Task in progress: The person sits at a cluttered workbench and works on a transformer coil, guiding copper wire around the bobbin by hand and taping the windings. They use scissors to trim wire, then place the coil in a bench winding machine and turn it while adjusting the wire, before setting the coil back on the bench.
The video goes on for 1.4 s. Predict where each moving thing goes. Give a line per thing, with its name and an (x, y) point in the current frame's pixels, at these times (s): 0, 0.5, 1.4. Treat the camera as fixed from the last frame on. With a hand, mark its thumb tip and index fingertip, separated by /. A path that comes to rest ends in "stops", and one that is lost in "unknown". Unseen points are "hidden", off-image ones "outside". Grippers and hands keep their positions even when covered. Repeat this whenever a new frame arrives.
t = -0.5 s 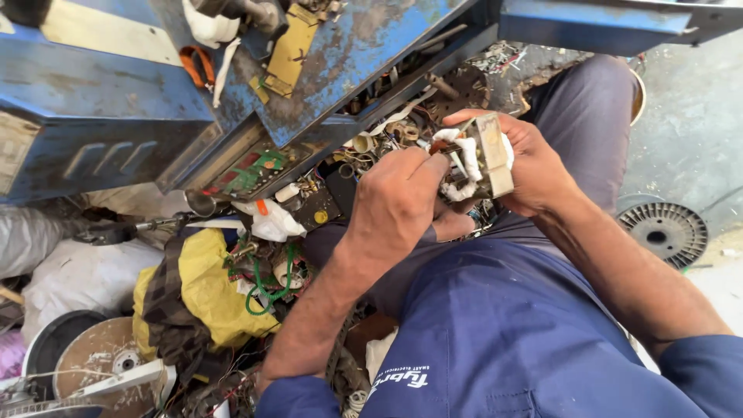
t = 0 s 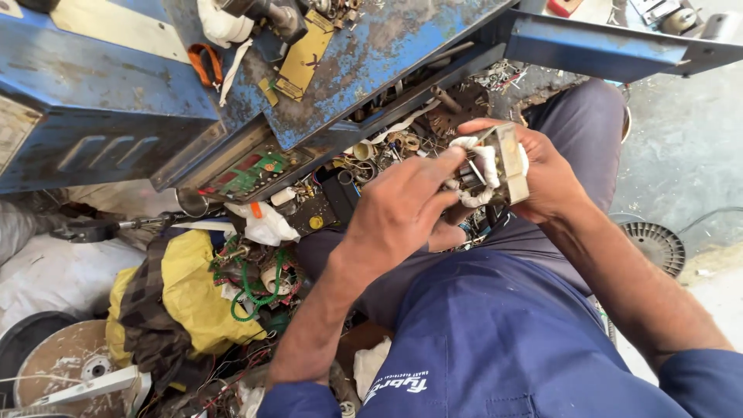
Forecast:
metal-core coil with white taped windings: (492, 166) (600, 126) (352, 2)
left hand: (451, 214)/(453, 166) (392, 203)/(389, 196) (323, 129)/(253, 98)
right hand: (486, 151)/(468, 128) (614, 110)/(576, 91) outside

